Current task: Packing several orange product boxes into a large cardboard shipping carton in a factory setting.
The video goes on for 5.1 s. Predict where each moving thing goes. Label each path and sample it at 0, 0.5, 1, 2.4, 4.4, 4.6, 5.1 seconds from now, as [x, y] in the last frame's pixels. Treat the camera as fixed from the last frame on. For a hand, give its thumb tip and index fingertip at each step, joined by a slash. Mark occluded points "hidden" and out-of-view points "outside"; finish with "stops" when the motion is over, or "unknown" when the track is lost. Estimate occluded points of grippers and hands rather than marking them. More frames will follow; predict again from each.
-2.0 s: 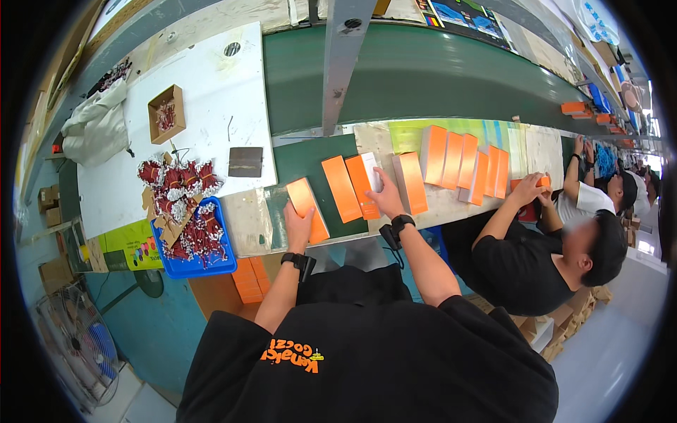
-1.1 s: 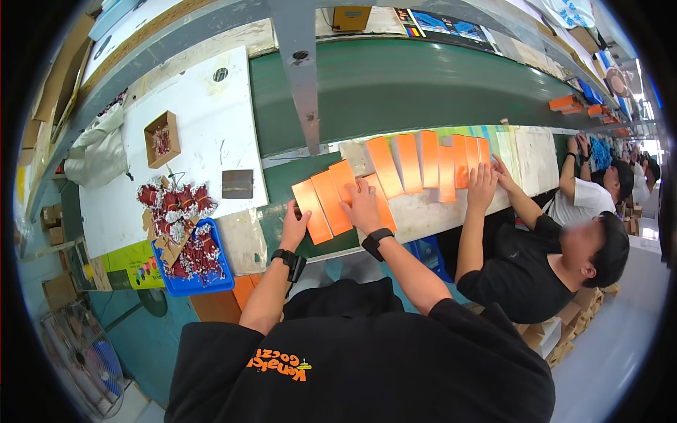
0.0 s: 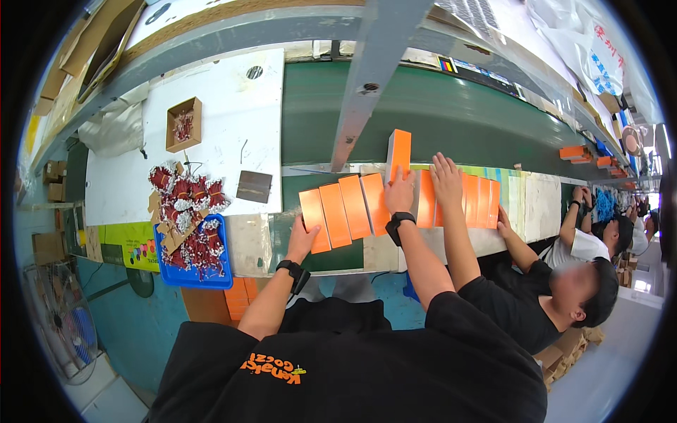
row of orange product boxes: [352, 208] [353, 206] [337, 232] [231, 299] hidden hidden hidden
row of orange product boxes: [469, 200] [469, 200] [469, 200] hidden [363, 226] [360, 229] [343, 232]
left hand: [317, 227]/[305, 214] [319, 226]/[308, 214] [304, 248]/[290, 233] [248, 313]/[244, 316] [308, 265]/[306, 257] [320, 237]/[308, 227] [306, 243]/[295, 238]
right hand: [394, 185]/[402, 169] [394, 191]/[411, 174] [376, 225]/[390, 209] [238, 281]/[231, 273] [397, 235]/[399, 227] [397, 226]/[406, 211] [379, 225]/[386, 215]

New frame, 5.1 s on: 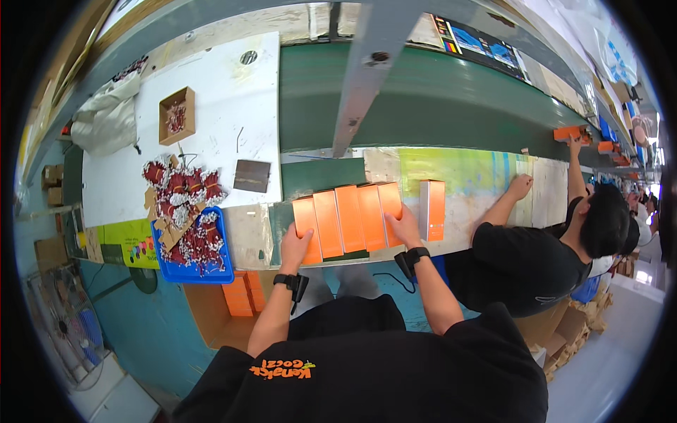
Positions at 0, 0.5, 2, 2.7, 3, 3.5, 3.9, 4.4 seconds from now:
row of orange product boxes: [350, 220] [351, 218] [354, 235] [240, 316] [228, 280] [227, 258] stops
left hand: [311, 232]/[300, 227] [314, 221]/[304, 215] [306, 225]/[300, 216] [243, 330]/[237, 329] [235, 296]/[232, 296] [235, 273]/[233, 275] [232, 276]/[227, 278] [234, 257]/[225, 257]
right hand: [388, 213]/[395, 203] [385, 198]/[395, 200] [393, 235]/[403, 219] [263, 287]/[255, 270] [231, 258]/[222, 249] [225, 242]/[215, 236] [226, 237]/[223, 227] [222, 242]/[214, 238]

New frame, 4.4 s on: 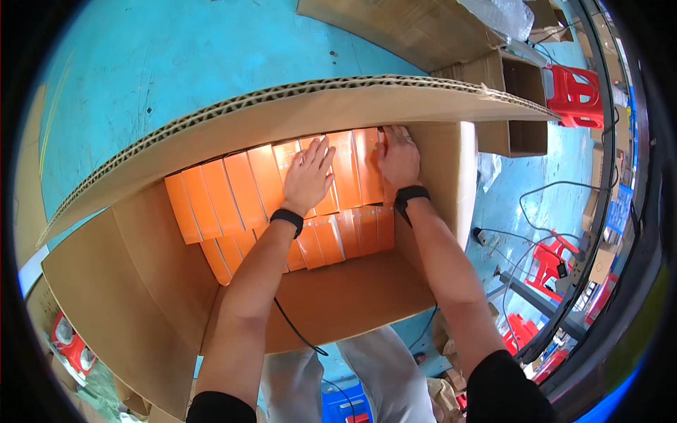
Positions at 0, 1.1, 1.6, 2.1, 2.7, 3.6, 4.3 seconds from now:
row of orange product boxes: [341, 170] [336, 169] [319, 169] [348, 224] stops
left hand: [327, 176]/[327, 149] [326, 215]/[341, 194] [305, 213]/[325, 197] [333, 355]/[326, 343] outside outside outside/[494, 416]
right hand: [373, 150]/[381, 127] [375, 195]/[364, 195] [363, 180]/[354, 184] [348, 332]/[332, 331] outside outside outside

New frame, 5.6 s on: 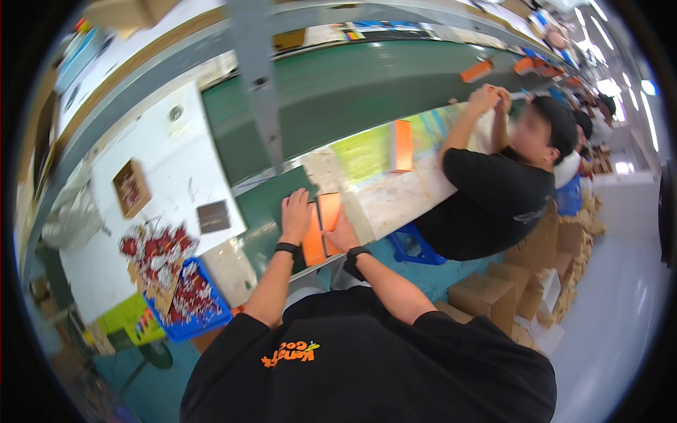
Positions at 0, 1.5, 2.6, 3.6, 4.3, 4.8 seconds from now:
pair of orange product boxes: [322, 228] [332, 212] stops
left hand: [311, 206]/[304, 196] [304, 194]/[301, 196] [310, 191]/[305, 190] [325, 198]/[315, 197] [322, 191]/[312, 189] [305, 192]/[300, 190]
right hand: [322, 233]/[342, 204] [325, 224]/[326, 197] [324, 223]/[324, 196] [335, 222]/[333, 197] [339, 220]/[337, 198] [326, 221]/[326, 198]

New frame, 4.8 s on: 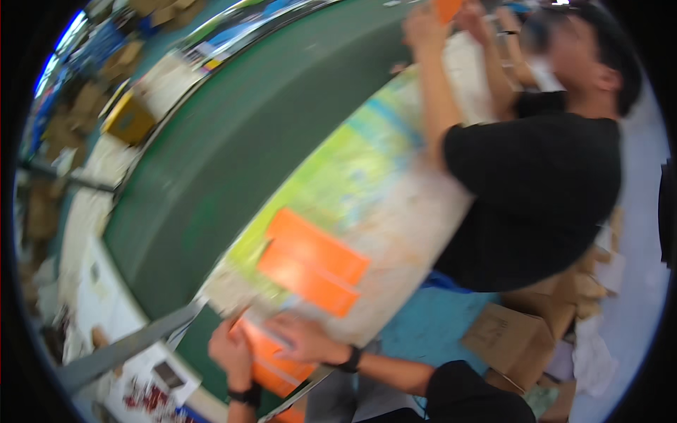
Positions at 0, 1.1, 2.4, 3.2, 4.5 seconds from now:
left hand: [240, 324]/[236, 320] [260, 317]/[251, 318] [264, 303]/[251, 297] outside outside
right hand: [280, 355]/[271, 321] [296, 349]/[287, 317] [309, 302]/[303, 277] [263, 374]/[254, 359] unknown

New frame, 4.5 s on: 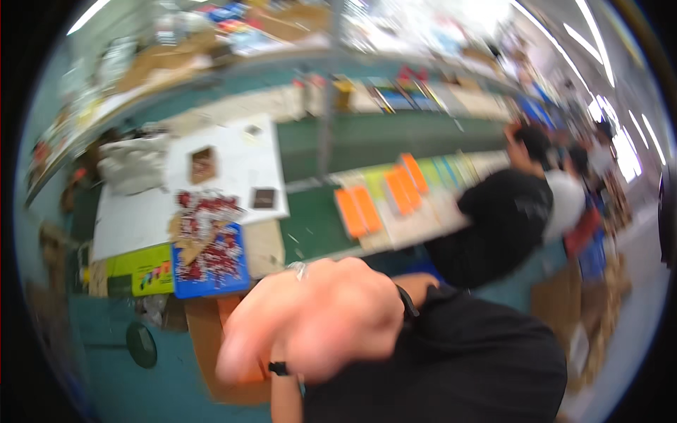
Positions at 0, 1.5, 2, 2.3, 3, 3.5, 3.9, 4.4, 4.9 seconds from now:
pair of orange product boxes: [358, 210] [359, 224] [357, 227] [355, 225] [355, 219] [353, 218] [356, 219] stops
group of three orange product boxes: [405, 184] [404, 202] [393, 209] [393, 209] [390, 210] [391, 210] [396, 207] [387, 207] [387, 207]
left hand: [294, 304]/[308, 300] [352, 232]/[342, 229] [351, 231]/[342, 228] [350, 230]/[341, 226] [340, 230]/[330, 226] [342, 231]/[334, 231] [311, 267]/[311, 265] [295, 345]/[297, 341] [270, 366]/[271, 359]
right hand: [317, 344]/[265, 355] [411, 197]/[414, 193] [405, 210]/[406, 205] [405, 213]/[407, 207] [397, 215]/[407, 207] [372, 222]/[376, 205] [378, 218]/[380, 208] [302, 318]/[292, 319] [260, 384]/[244, 377]

